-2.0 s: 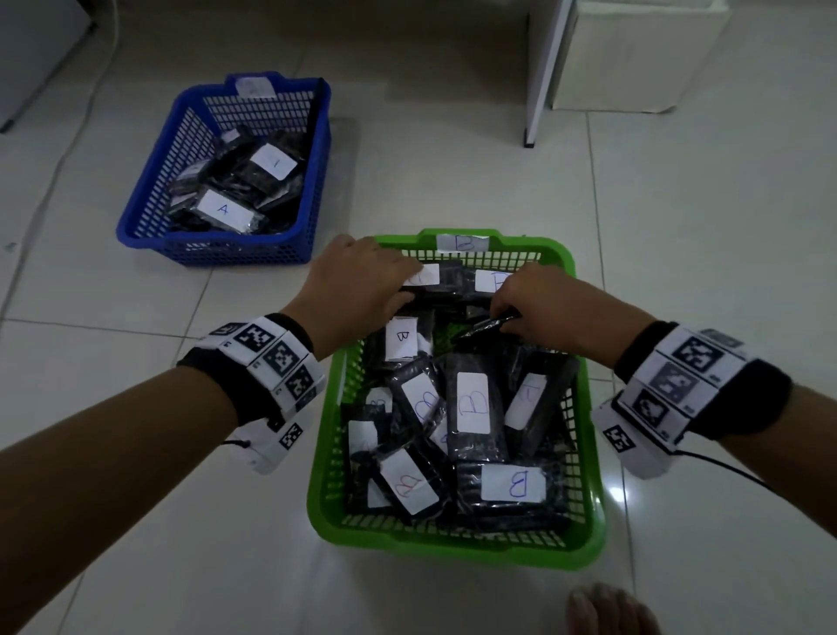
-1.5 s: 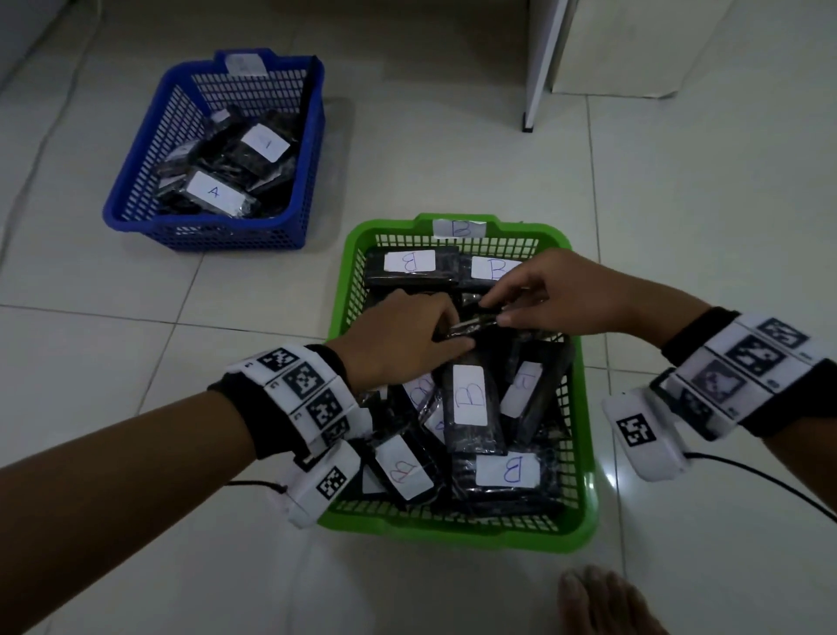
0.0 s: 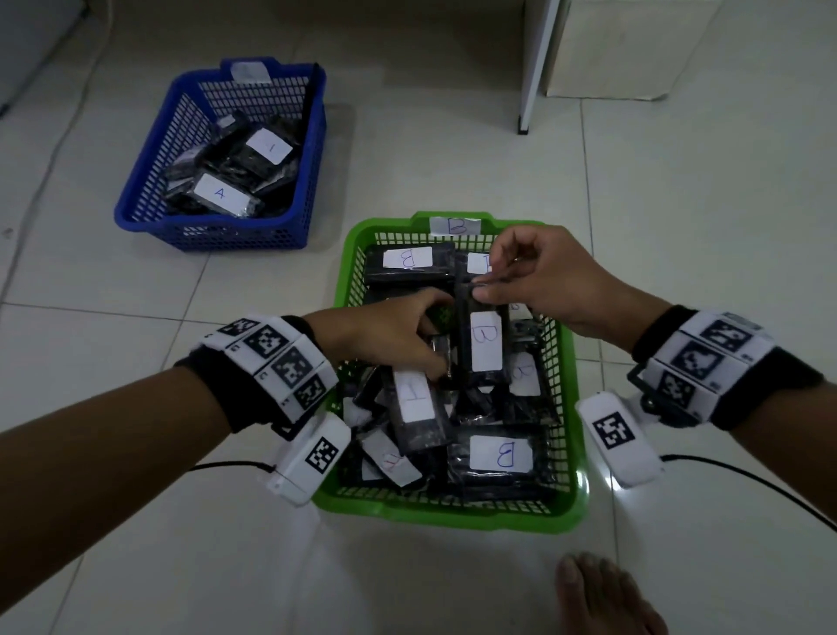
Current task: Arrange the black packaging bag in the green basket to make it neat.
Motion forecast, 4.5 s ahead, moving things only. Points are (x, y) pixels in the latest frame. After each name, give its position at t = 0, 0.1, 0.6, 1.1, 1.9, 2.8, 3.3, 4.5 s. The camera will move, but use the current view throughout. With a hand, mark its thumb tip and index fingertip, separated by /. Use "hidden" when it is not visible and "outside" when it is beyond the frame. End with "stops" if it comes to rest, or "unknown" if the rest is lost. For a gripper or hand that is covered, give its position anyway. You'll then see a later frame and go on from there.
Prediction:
long black bag with B label: (415, 399) (412, 397) (411, 417) stops
black bag with white B label: (485, 340) (481, 337) (417, 335) (408, 341) (391, 352) hidden hidden hidden
narrow black bag with B label: (524, 374) (524, 374) (524, 374) (524, 374) (524, 374) (516, 363) (515, 356) (514, 339)
left hand: (446, 373)/(459, 307) (466, 358)/(471, 293) (403, 313)/(415, 286) (450, 346)/(489, 266) (391, 319)/(380, 302) (435, 363)/(469, 351) (471, 399)/(459, 355) (502, 392)/(480, 369)
right hand: (481, 300)/(493, 268) (474, 298)/(489, 269) (496, 379)/(476, 324) (502, 341)/(473, 302) (411, 344)/(405, 297) (524, 410)/(490, 346) (519, 416)/(484, 335) (524, 371)/(491, 317)

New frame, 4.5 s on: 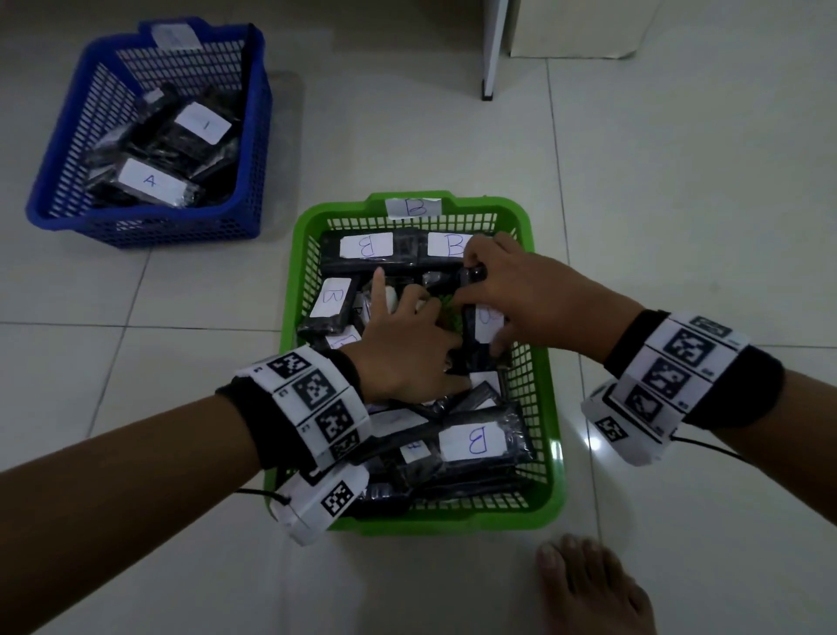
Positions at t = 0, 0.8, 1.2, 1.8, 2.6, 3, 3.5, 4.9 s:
narrow black bag with B label: (487, 325) (479, 339) (482, 307) (475, 346) (479, 348) (485, 347) (479, 343) (472, 319)
left hand: (477, 382)/(454, 358) (447, 407)/(444, 367) (484, 412)/(454, 381) (449, 436)/(438, 421) (461, 345)/(433, 334) (456, 339)/(435, 327) (453, 335)/(416, 351) (383, 385)/(373, 374)
right hand: (499, 357)/(461, 303) (492, 392)/(456, 315) (490, 368)/(449, 319) (489, 395)/(455, 339) (490, 369)/(480, 325) (489, 350)/(471, 303) (492, 357)/(455, 310) (467, 269)/(458, 263)

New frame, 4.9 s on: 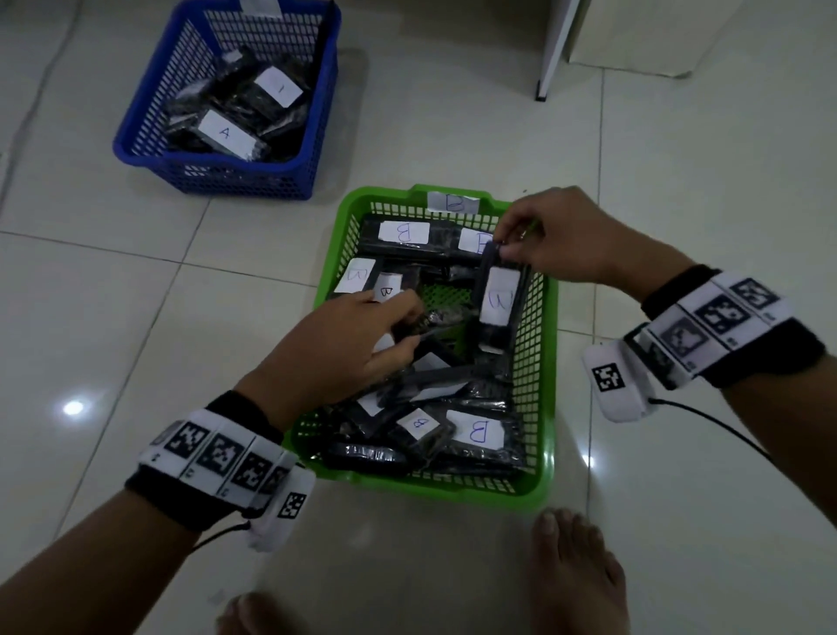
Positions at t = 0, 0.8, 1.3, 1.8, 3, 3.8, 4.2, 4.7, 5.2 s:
narrow black bag with B label: (500, 299) (452, 301) (444, 297) (447, 299) (443, 342) (435, 318) stops
bunch of shiny black bags: hidden hidden hidden hidden (337, 260) (337, 262) (323, 241) (333, 248) (319, 245)
flat black bag with B label: hidden hidden hidden hidden hidden hidden hidden (423, 229) (477, 309)
left hand: (418, 338)/(410, 327) (404, 391)/(413, 372) (478, 364)/(452, 356) (478, 426)/(504, 361) (378, 273)/(343, 235) (379, 280)/(350, 238) (377, 258)/(341, 214) (385, 276)/(359, 225) (372, 272)/(340, 219)
right hand: (504, 250)/(497, 243) (473, 270)/(453, 251) (469, 276)/(439, 246) (467, 280)/(440, 250) (463, 368)/(437, 305) (443, 370)/(444, 309) (401, 230)/(400, 219) (466, 209)/(460, 211) (480, 271)/(470, 270)

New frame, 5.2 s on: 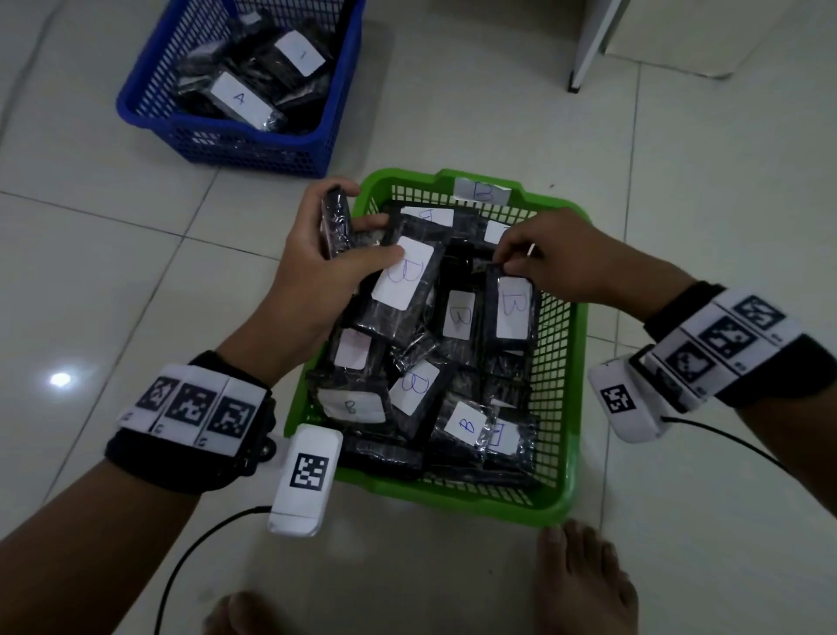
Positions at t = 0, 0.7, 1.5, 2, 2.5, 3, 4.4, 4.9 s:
bunch of shiny black bags: (341, 225) (230, 193) (265, 213) (328, 223) (340, 213) (358, 224) (368, 227) (383, 244)
large black bag with B label: (403, 275) (315, 215) (340, 244) (432, 254) (508, 315) (502, 334) (509, 332) (509, 332)
flat black bag with B label: (513, 308) (451, 205) (409, 218) (417, 218) stops
black bag with green B label: (352, 406) (352, 406) (352, 406) (352, 406) (352, 406) (352, 406) (412, 305) (426, 213)
left hand: (396, 259)/(366, 198) (300, 197)/(236, 162) (323, 226)/(271, 185) (356, 226)/(309, 181) (368, 217)/(320, 162) (385, 228)/(343, 171) (380, 221)/(353, 171) (405, 246)/(391, 199)
right hand: (507, 266)/(496, 265) (487, 182)/(480, 167) (413, 237)/(429, 213) (442, 249)/(451, 214) (509, 314)/(521, 274) (488, 360)/(505, 324) (449, 297)/(440, 282) (450, 230)/(457, 214)

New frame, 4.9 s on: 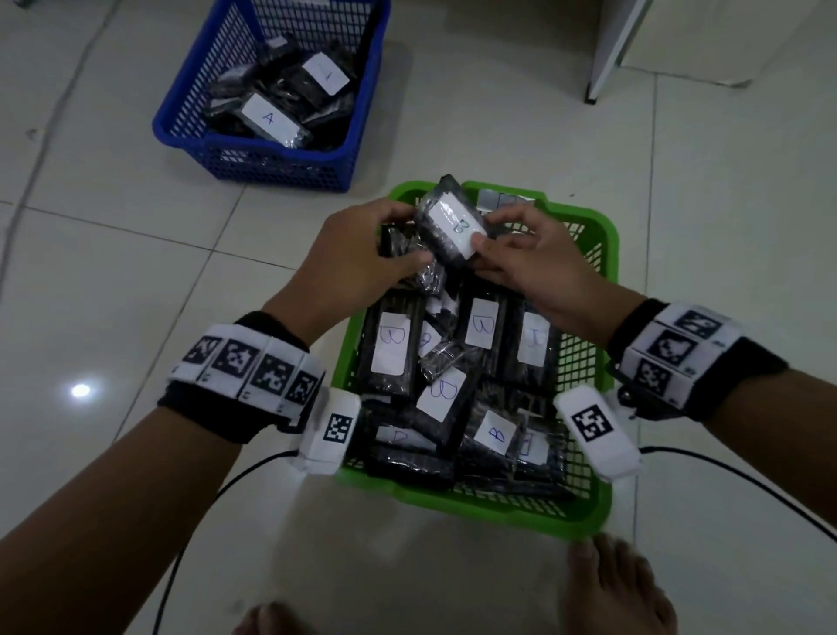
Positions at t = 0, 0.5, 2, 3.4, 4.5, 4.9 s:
black bag with red B label: hidden hidden hidden hidden (405, 436) (458, 372)
left hand: (433, 256)/(419, 212) (411, 283)/(406, 253) (484, 356)/(501, 361) (511, 316)/(539, 249) (410, 240)/(392, 194) (409, 248)/(386, 201)
right hand: (477, 241)/(483, 225) (464, 238)/(476, 238) (479, 224)/(472, 217) (523, 300)/(544, 276) (409, 473)/(368, 407) (472, 363)/(441, 330)

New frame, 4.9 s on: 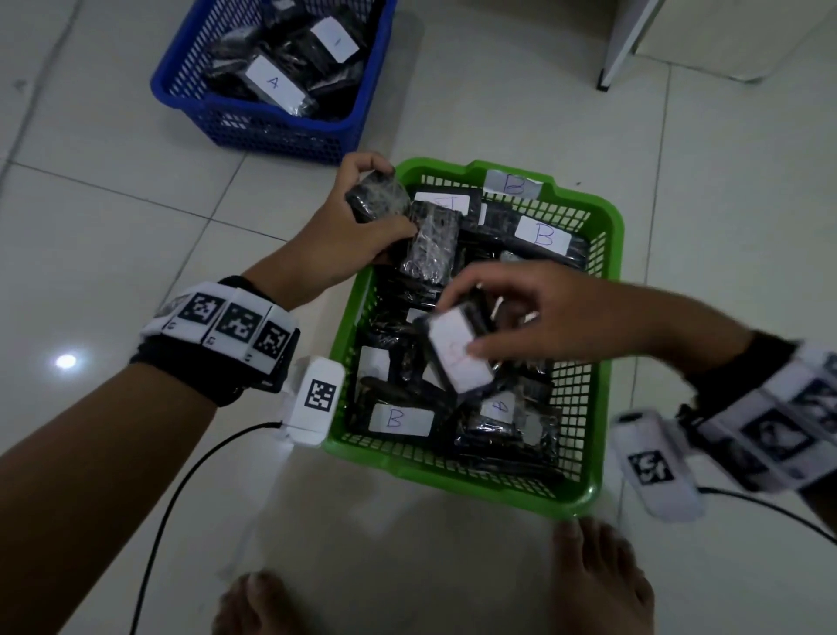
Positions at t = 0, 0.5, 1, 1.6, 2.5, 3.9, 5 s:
black bag with red B label: (459, 350) (529, 301) (500, 235) (482, 276) stops
bunch of shiny black bags: (408, 225) (418, 232) (355, 170) (379, 179) (403, 216) (406, 201) (430, 232)
large black bag with B label: (539, 324) (539, 324) (539, 324) (539, 324) (539, 324) (558, 287) (536, 317)
small black bag with blue B label: (498, 408) (498, 408) (498, 408) (498, 408) (487, 412) (531, 371) (531, 371)
left hand: (414, 224)/(392, 175) (419, 229)/(397, 175) (357, 170)/(316, 136) (384, 179)/(347, 133) (412, 217)/(380, 160) (410, 200)/(380, 144) (433, 233)/(410, 172)
right hand: (474, 342)/(444, 307) (529, 303)/(528, 276) (512, 229)/(499, 198) (485, 275)/(500, 252) (503, 433)/(482, 427) (566, 267)/(568, 264) (518, 358)/(520, 296)

